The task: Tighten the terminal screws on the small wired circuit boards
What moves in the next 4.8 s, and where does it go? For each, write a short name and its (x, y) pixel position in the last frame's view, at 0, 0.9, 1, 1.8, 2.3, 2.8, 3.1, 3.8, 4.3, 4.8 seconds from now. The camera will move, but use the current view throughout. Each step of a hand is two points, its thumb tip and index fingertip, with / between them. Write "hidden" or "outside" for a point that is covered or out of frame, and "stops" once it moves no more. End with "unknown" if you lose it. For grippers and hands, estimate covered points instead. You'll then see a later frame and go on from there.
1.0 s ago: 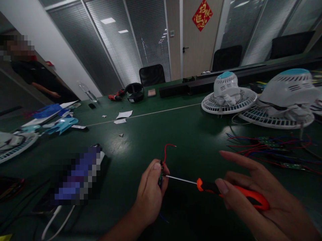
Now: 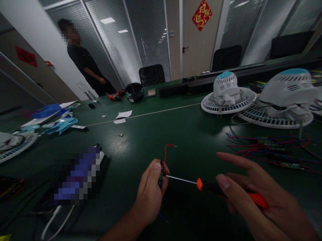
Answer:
right hand: (222, 178)/(217, 158) (230, 179)/(221, 156) (231, 177)/(219, 156) (219, 179)/(218, 156) (227, 178)/(220, 156) (220, 179)/(220, 156) (217, 181)/(222, 153) (225, 176)/(221, 156) (222, 178)/(225, 154) (224, 176)/(219, 154)

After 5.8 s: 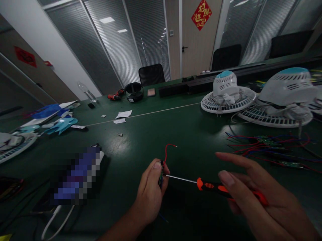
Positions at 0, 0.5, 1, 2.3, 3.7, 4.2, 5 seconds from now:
orange and black screwdriver: (215, 187) (214, 186) (215, 187) (213, 186) (206, 166) (208, 159) (205, 162)
small circuit board with red and blue wires: (162, 174) (161, 174) (162, 174) (161, 173) (165, 145) (167, 134) (165, 132)
left hand: (159, 161)/(168, 174) (159, 160)/(168, 172) (160, 161)/(168, 174) (159, 160)/(168, 172) (170, 144)/(173, 148) (170, 137)/(171, 130) (164, 135)/(166, 130)
right hand: (223, 175)/(216, 158) (221, 178)/(224, 154) (235, 177)/(222, 155) (218, 177)/(224, 151) (213, 160)/(210, 152) (219, 154)/(215, 151) (213, 155)/(209, 154)

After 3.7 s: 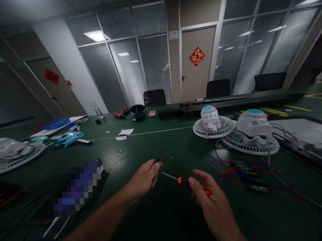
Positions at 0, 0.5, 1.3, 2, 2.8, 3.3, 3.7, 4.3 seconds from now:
orange and black screwdriver: (187, 183) (190, 178) (188, 180) (182, 163) (172, 166) (206, 159) (274, 160) (261, 188)
small circuit board with red and blue wires: (156, 163) (161, 154) (159, 152) (160, 154) stops
left hand: (160, 162)/(163, 166) (163, 156)/(165, 150) (158, 154)/(161, 150) (159, 156)/(161, 153) (158, 156)/(161, 153) (159, 158)/(160, 147) (188, 239)/outside outside
right hand: (191, 178)/(193, 172) (196, 173)/(197, 171) (193, 174)/(193, 174) (182, 168)/(182, 162) (172, 175)/(173, 167) (205, 167)/(204, 161) (259, 162)/(256, 156) (261, 196)/(252, 185)

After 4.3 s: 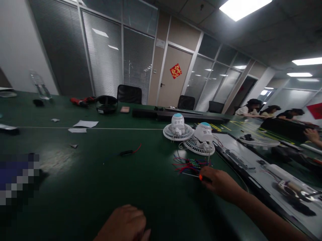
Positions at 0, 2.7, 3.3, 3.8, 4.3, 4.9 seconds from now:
orange and black screwdriver: (203, 178) hidden hidden (151, 196) stops
left hand: (146, 232)/outside (118, 170)/(122, 183) (120, 172)/(124, 185) (120, 172)/(123, 183) (121, 171)/(124, 181) (124, 172)/(124, 180)

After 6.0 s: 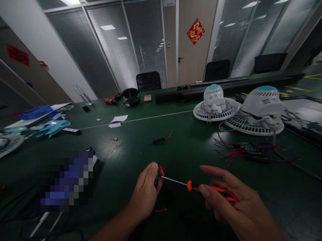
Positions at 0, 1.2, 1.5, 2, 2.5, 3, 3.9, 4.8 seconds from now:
right hand: (203, 183)/(198, 172) (204, 182)/(200, 171) (211, 174)/(201, 169) (207, 178)/(201, 169) (205, 181)/(201, 169) (215, 178)/(203, 172) (205, 182)/(202, 169) (208, 181)/(203, 170)

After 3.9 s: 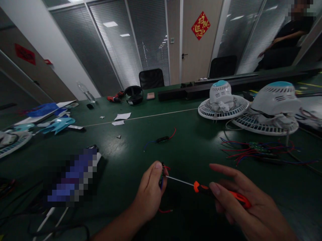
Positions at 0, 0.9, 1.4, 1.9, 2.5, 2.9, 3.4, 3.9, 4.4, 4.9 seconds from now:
right hand: (214, 184)/(209, 169) (217, 183)/(210, 171) (217, 180)/(211, 171) (217, 178)/(209, 171) (216, 183)/(210, 168) (218, 182)/(214, 167) (218, 176)/(211, 167) (215, 180)/(211, 166) (222, 175)/(213, 168) (218, 182)/(213, 168)

